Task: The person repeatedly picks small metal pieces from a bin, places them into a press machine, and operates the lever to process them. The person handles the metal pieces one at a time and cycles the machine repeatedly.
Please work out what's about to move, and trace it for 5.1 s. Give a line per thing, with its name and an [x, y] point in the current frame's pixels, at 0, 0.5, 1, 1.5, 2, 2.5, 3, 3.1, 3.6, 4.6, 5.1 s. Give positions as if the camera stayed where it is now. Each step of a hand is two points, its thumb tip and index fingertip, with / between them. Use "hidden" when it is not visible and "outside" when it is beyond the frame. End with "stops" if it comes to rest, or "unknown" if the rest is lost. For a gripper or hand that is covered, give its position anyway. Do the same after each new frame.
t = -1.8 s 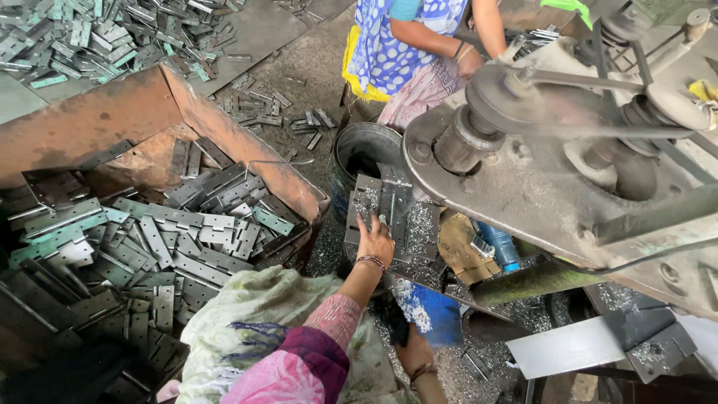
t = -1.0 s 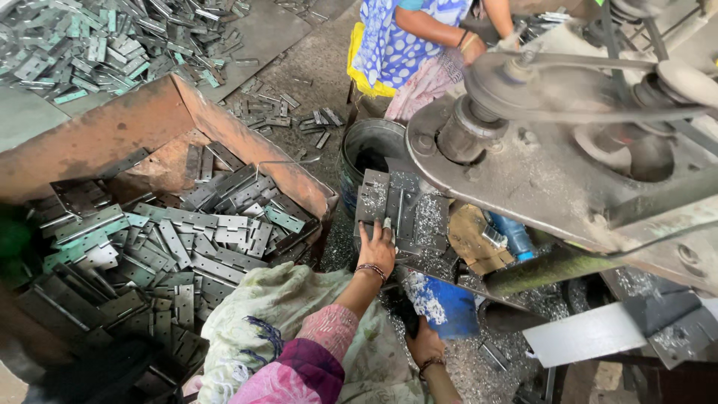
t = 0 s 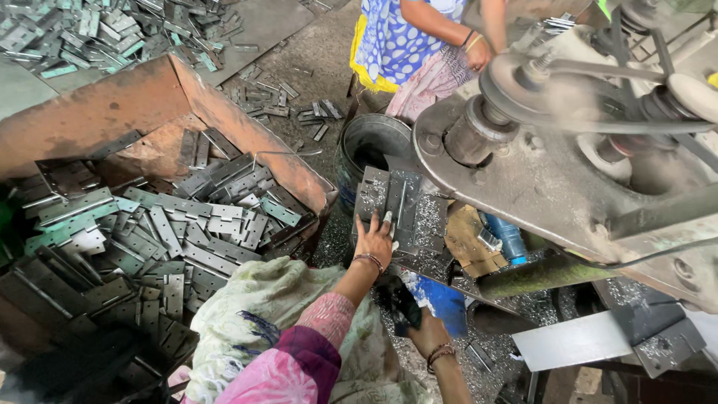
steel butt hinge: [402, 205] [401, 200] [405, 191] [400, 195] [405, 198] [401, 221] [407, 226] [412, 230] [420, 233] [403, 218] [402, 212]
black wrapped press lever: [402, 303] [393, 314] [393, 313] [402, 308] [411, 302] [412, 300] [412, 296] [420, 316] [420, 316] [408, 318] [411, 314]
left hand: [389, 243]/[386, 230] [386, 238]/[386, 225] [389, 220]/[388, 209] [389, 229]/[387, 217] [396, 233]/[390, 224] [386, 259]/[387, 244] [393, 241]/[391, 236] [395, 232]/[386, 231] [380, 224]/[377, 207] [393, 248]/[390, 236] [391, 242]/[388, 232]
right hand: [407, 333]/[418, 317] [395, 335]/[411, 315] [395, 334]/[411, 313] [405, 335]/[416, 321] [413, 328]/[423, 316] [412, 324]/[422, 313] [415, 300]/[426, 285] [421, 284]/[431, 273] [440, 257]/[445, 251] [411, 351]/[426, 336] [415, 345]/[428, 334]

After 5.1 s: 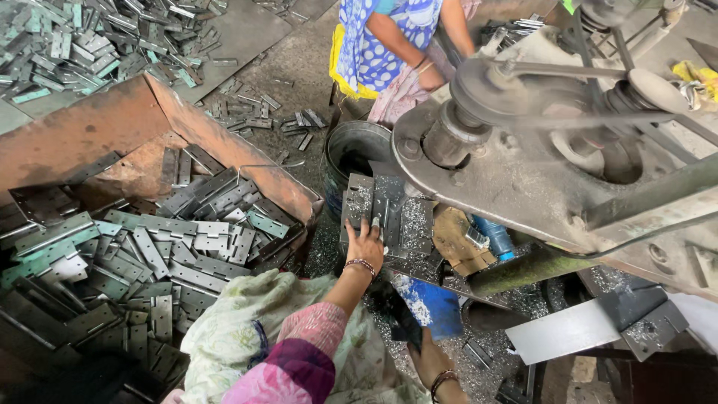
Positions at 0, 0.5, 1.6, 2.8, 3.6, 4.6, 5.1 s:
steel butt hinge: [387, 218] [385, 211] [388, 195] hidden hidden hidden hidden
steel butt hinge: hidden hidden hidden [239, 252] [292, 229] [388, 198] [384, 189]
black wrapped press lever: [403, 318] [393, 323] [390, 327] [418, 315] [403, 317] [403, 314] [392, 321]
left hand: [378, 247]/[375, 238] [374, 253]/[370, 243] [373, 229]/[371, 220] [240, 262]/[247, 257] [282, 224]/[273, 210] [379, 248]/[392, 237] [382, 252]/[381, 238]
right hand: [409, 348]/[422, 336] [398, 350]/[415, 333] [393, 356]/[411, 338] [424, 343]/[442, 318] [409, 345]/[424, 332] [410, 343]/[421, 330] [396, 346]/[413, 329]

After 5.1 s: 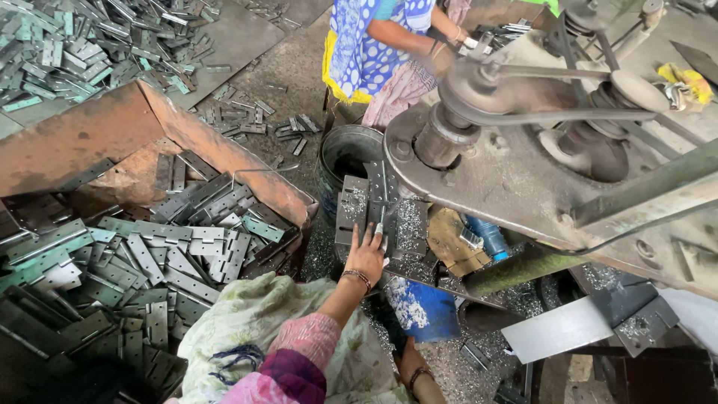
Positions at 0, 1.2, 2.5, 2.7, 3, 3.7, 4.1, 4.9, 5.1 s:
steel butt hinge: [384, 193] [386, 214] [383, 204] [386, 199] [388, 197] [386, 230] [386, 235] [414, 231] [389, 242]
black wrapped press lever: [390, 324] [387, 335] [398, 319] [391, 329] [387, 332] [408, 313] [411, 322] stops
left hand: [380, 255]/[380, 242] [378, 247]/[373, 241] [371, 242]/[369, 234] [373, 235]/[371, 227] [375, 232]/[374, 222] [374, 272]/[372, 261] [373, 266]/[372, 258] [375, 242]/[374, 237] [365, 244]/[357, 234]
right hand: [394, 350]/[411, 333] [395, 358]/[412, 341] [409, 352]/[420, 341] [397, 360]/[411, 342] [391, 358]/[409, 335] [414, 344]/[424, 328] [413, 344]/[423, 331] [434, 257]/[437, 251] [408, 269]/[408, 259]

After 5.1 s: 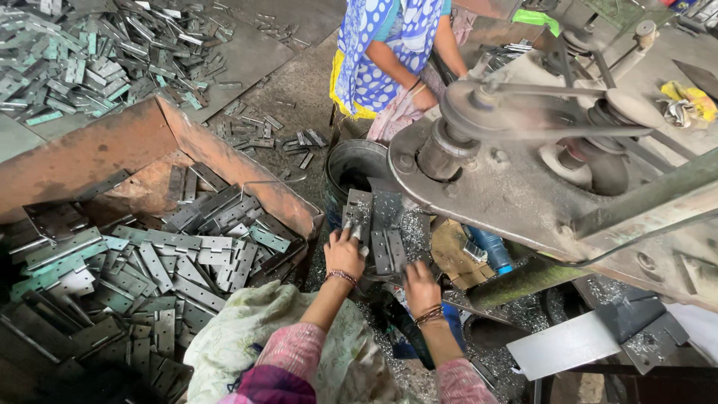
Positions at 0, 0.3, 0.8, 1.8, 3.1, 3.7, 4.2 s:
steel butt hinge: [388, 250] [387, 246] [383, 234] [384, 228] [390, 206] hidden hidden
black wrapped press lever: [407, 331] [407, 331] [390, 335] [391, 340] [388, 337] [408, 323] [411, 326]
left hand: [365, 252]/[356, 242] [384, 275]/[379, 257] [378, 268]/[375, 256] [377, 269]/[375, 252] [378, 245]/[375, 228] [238, 265]/[234, 252] [252, 266]/[256, 256]
right hand: [407, 277]/[408, 267] [399, 291]/[401, 270] [395, 362]/[412, 344] [399, 367]/[412, 349] [394, 365]/[411, 343] [421, 350]/[436, 332] [420, 352]/[440, 319]

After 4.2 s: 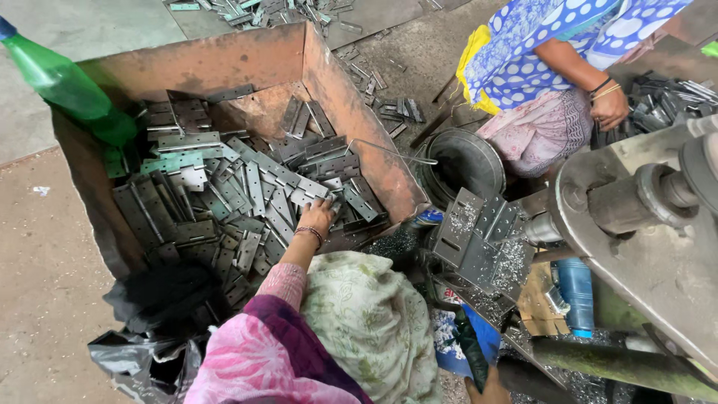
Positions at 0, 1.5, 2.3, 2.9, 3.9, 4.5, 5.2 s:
steel butt hinge: [311, 194] [563, 256] [517, 235] [513, 230] [506, 242] [510, 225] [520, 250]
black wrapped press lever: [471, 349] [472, 347] [457, 341] [461, 339] [441, 348] [438, 347] [463, 344]
left hand: [324, 222]/[330, 214] [473, 285]/[486, 278] [459, 278]/[459, 273] [463, 270]/[456, 262] [465, 260]/[463, 249] [465, 248]/[464, 236] [461, 277]/[457, 265]
right hand: [462, 372]/[493, 349] [466, 375]/[482, 365] [449, 372]/[464, 364] [457, 375]/[473, 364] [436, 375]/[457, 359] [436, 375]/[457, 359] [460, 377]/[475, 364]

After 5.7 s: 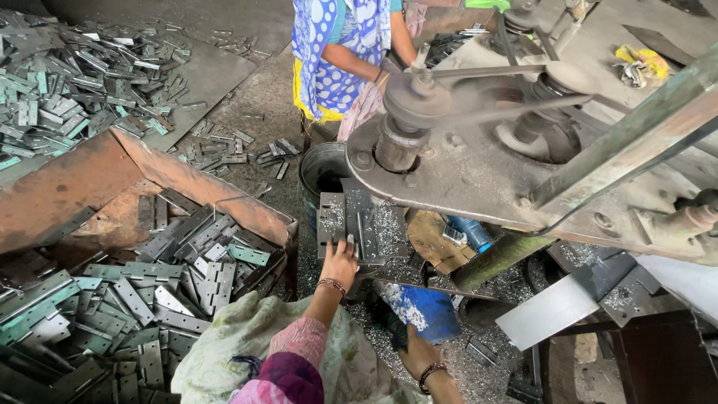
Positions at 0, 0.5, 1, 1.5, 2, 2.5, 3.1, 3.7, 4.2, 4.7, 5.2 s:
steel butt hinge: [360, 233] [365, 250] [379, 244] [363, 241] [361, 232] [359, 231] [358, 225] [359, 220] [355, 211] [357, 203] [364, 202]
black wrapped press lever: [392, 322] [397, 317] [397, 325] [387, 313] [386, 330] [390, 314] [388, 319] [387, 322] [377, 327] [382, 333] [393, 326]
left hand: [354, 264]/[353, 247] [363, 271]/[363, 265] [341, 248]/[338, 235] [363, 273]/[359, 261] [356, 262]/[355, 254] [357, 262]/[354, 253] [355, 258]/[351, 249] [353, 261]/[352, 246] [352, 250]/[348, 238] [353, 239]/[352, 226] [336, 236]/[331, 222]
right hand: [402, 350]/[412, 332] [401, 305]/[410, 291] [400, 265]/[401, 251] [383, 303]/[384, 277] [396, 355]/[408, 329] [405, 351]/[413, 332] [402, 355]/[411, 337] [398, 354]/[409, 332] [386, 359]/[400, 332] [394, 361]/[406, 337] [397, 355]/[409, 331]

